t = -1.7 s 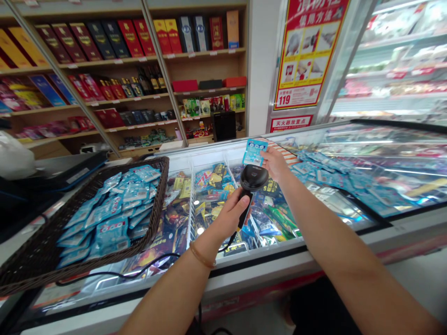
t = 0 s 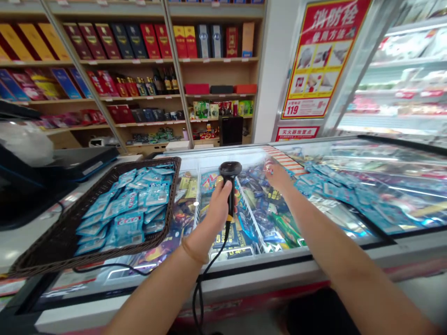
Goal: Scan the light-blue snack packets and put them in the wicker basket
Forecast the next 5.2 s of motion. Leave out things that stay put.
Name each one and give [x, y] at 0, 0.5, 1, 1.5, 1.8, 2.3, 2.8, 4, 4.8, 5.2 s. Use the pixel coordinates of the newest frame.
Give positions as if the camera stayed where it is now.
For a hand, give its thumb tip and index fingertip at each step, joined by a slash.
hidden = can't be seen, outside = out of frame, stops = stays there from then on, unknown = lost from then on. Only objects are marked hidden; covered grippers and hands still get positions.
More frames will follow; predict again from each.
black handheld barcode scanner: [230, 182] [238, 190] [240, 192] [242, 192] [246, 191] [252, 194] [253, 195] [146, 192] [229, 189] [229, 191]
light-blue snack packet: hidden [270, 177] [259, 179] [264, 172] [262, 165] [261, 163] [260, 164] hidden hidden hidden
left hand: [234, 179]/[232, 187] [241, 189]/[239, 195] [243, 191]/[242, 196] [245, 193]/[242, 199] [249, 197]/[248, 199] [255, 200]/[253, 202] [256, 201]/[253, 202] [141, 179]/[154, 190] [230, 182]/[229, 191] [232, 186]/[230, 194]
right hand: [265, 174]/[267, 172] [261, 182]/[263, 181] [256, 188]/[263, 171] [261, 170]/[263, 170] [264, 160]/[265, 165] [263, 157]/[261, 163] [264, 158]/[262, 164] [171, 157]/[170, 158] [269, 180]/[275, 175] [269, 181]/[267, 175]

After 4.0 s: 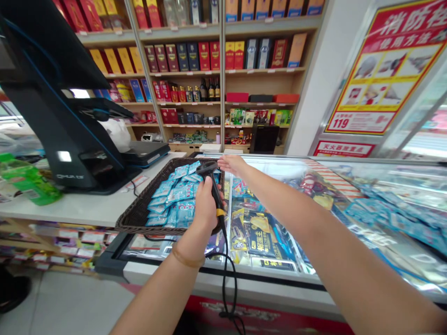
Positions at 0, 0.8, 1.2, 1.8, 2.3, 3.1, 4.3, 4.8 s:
black handheld barcode scanner: [212, 184] [278, 195] [278, 198] [279, 199] [279, 200] [290, 201] [313, 210] [274, 187]
light-blue snack packet: hidden hidden hidden [305, 206] [305, 193] [302, 191] [314, 178] [283, 177]
left hand: [212, 172]/[215, 183] [282, 189]/[277, 197] [284, 193]/[277, 201] [283, 194]/[277, 202] [285, 195]/[278, 202] [297, 199]/[290, 206] [318, 213]/[310, 218] [280, 180]/[274, 190]
right hand: [221, 156]/[221, 158] [315, 194]/[321, 191] [317, 196]/[313, 189] [314, 221]/[318, 210] [311, 190]/[309, 187] [305, 193]/[302, 188] [318, 177]/[319, 186] [286, 173]/[288, 178]

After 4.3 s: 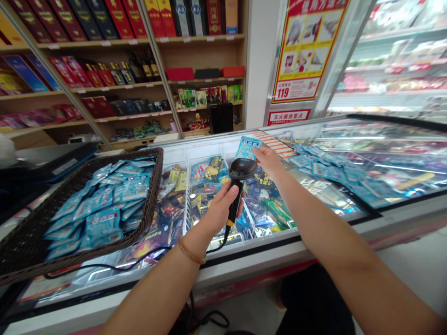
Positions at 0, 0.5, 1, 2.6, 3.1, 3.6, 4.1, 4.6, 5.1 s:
black handheld barcode scanner: [239, 182] [191, 169] [72, 194] [221, 179] [229, 180] [235, 182] [246, 182] [242, 182] [127, 178]
light-blue snack packet: [249, 149] [221, 155] [126, 170] hidden hidden hidden hidden hidden hidden
light-blue snack packet: hidden hidden hidden [263, 164] [260, 160] [257, 156] [255, 151] [253, 150] [174, 156]
left hand: [239, 186]/[240, 191] [190, 160]/[197, 173] [55, 179]/[86, 188] [222, 177]/[225, 186] [231, 178]/[231, 188] [237, 181]/[238, 189] [248, 187]/[249, 188] [246, 186]/[245, 188] [117, 166]/[140, 177]
right hand: [250, 147]/[254, 156] [223, 150]/[226, 155] [124, 161]/[127, 162] [258, 164]/[267, 160] [256, 158]/[261, 154] unknown

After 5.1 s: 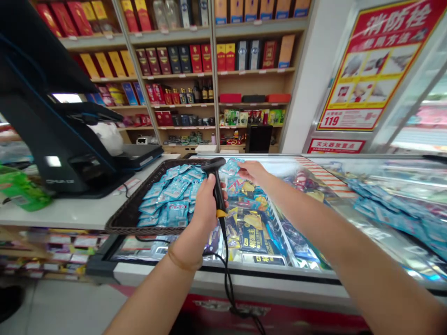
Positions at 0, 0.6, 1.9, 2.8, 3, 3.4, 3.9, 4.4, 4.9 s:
black handheld barcode scanner: [216, 181] [217, 188] [271, 197] [271, 198] [270, 197] [271, 198] [271, 198] [278, 199] [293, 202]
light-blue snack packet: hidden hidden hidden [316, 191] [327, 182] [301, 188] [306, 183] [295, 183] [297, 173]
left hand: [216, 171]/[220, 181] [217, 179]/[221, 190] [275, 195]/[271, 202] [276, 195]/[271, 203] [274, 195]/[270, 203] [275, 196]/[271, 203] [275, 197]/[272, 205] [283, 197]/[279, 205] [296, 207]/[293, 210]
right hand: [238, 164]/[240, 164] [234, 167]/[233, 165] [292, 197]/[295, 192] [313, 197]/[322, 187] [324, 187]/[332, 176] [301, 191]/[305, 186] [306, 183]/[306, 180] [297, 180]/[299, 185] [299, 169]/[302, 176]

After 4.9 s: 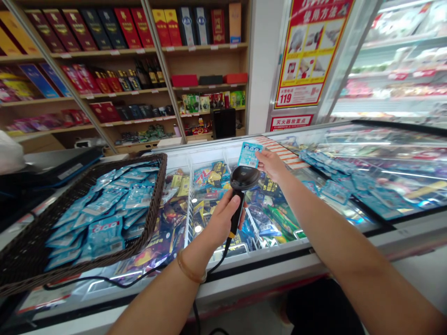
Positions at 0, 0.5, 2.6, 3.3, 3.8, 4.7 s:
black handheld barcode scanner: [240, 190] [241, 191] [209, 181] [216, 186] [227, 188] [233, 191]
light-blue snack packet: hidden hidden hidden [258, 177] [260, 164] [253, 163]
left hand: [242, 196]/[243, 198] [242, 197]/[245, 200] [208, 176]/[213, 182] [217, 181]/[220, 189] [229, 186]/[230, 193] [234, 189]/[236, 197]
right hand: [251, 150]/[256, 158] [249, 153]/[253, 159] [260, 181]/[265, 174] [255, 186]/[259, 172] [259, 170]/[264, 159] [253, 159]/[259, 166]

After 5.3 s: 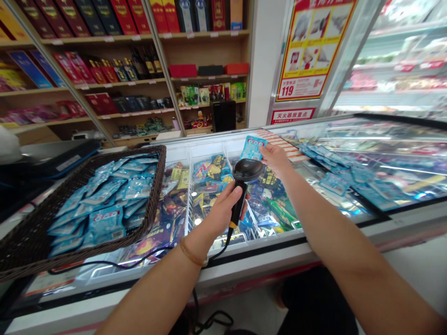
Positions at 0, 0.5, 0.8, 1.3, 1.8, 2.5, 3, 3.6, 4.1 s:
black handheld barcode scanner: [243, 183] [243, 184] [217, 175] [96, 178] [131, 176] [207, 172] [214, 174] [213, 177] [215, 177]
light-blue snack packet: [253, 150] [253, 149] [243, 157] [146, 156] hidden hidden hidden hidden hidden
light-blue snack packet: hidden hidden hidden hidden hidden [306, 146] [304, 153] [261, 160] [264, 159]
left hand: [244, 187]/[245, 192] [245, 188]/[245, 192] [220, 168]/[221, 180] [79, 161]/[109, 176] [120, 164]/[142, 174] [206, 170]/[212, 178] [214, 173]/[218, 179] [215, 176]/[219, 183] [216, 177]/[221, 185]
right hand: [255, 145]/[257, 152] [256, 145]/[257, 151] [243, 150]/[248, 156] [151, 150]/[149, 148] [187, 153]/[185, 152] [297, 151]/[308, 143] [293, 157]/[301, 151] [251, 165]/[255, 156] [263, 165]/[273, 157]

